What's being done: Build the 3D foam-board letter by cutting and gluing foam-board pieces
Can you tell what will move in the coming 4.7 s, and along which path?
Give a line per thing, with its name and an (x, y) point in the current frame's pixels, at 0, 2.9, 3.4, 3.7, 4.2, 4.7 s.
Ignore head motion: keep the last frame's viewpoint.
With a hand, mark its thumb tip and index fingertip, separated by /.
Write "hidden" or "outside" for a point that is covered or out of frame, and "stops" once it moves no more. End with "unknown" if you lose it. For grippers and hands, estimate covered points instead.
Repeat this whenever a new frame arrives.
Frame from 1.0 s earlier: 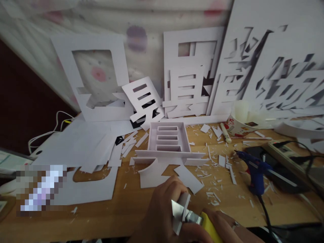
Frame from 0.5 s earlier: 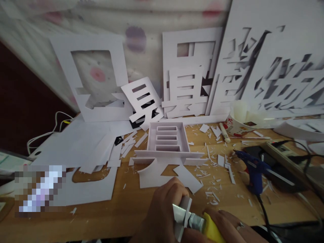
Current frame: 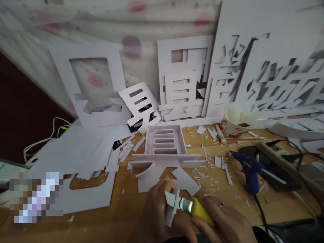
yellow utility knife: (199, 211) (211, 174) (216, 184) stops
blue hot glue gun: (250, 169) (250, 169) (250, 169) (251, 167) (289, 167) (297, 189)
small white foam-board rectangle: (172, 208) (134, 185) (133, 186) (134, 185) (136, 181) (137, 185)
left hand: outside/(173, 202) (139, 189)/(139, 175) (137, 190)/(135, 178) (136, 189)/(135, 176) (139, 189)/(139, 173) (144, 193)/(146, 174)
right hand: (193, 218)/(194, 200) (207, 175)/(214, 167) unknown

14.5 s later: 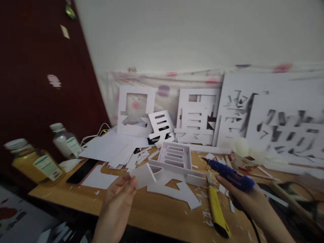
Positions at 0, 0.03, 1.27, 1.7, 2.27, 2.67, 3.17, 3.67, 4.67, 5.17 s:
small white foam-board rectangle: (142, 176) (140, 176) hidden (142, 179) (144, 183) (147, 183) stops
right hand: (216, 177)/(224, 188) (220, 178)/(229, 190) (238, 193)/(240, 194) unknown

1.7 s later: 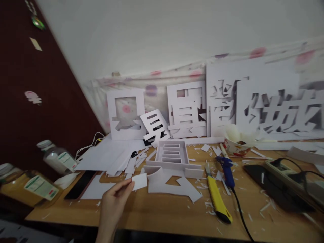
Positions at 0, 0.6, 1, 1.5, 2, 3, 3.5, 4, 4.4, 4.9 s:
small white foam-board rectangle: (139, 182) (142, 185) (146, 185) (146, 183) (147, 182) (148, 183) stops
left hand: (133, 182)/(131, 180) (138, 182)/(132, 187) (141, 181)/(138, 183) (142, 181)/(141, 179) (142, 180)/(143, 178) (144, 181)/(146, 177) stops

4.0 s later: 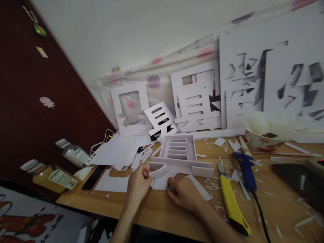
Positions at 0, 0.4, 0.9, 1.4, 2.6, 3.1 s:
right hand: (169, 188)/(171, 189) (169, 188)/(171, 189) (168, 188)/(171, 189) (167, 192)/(167, 182) stops

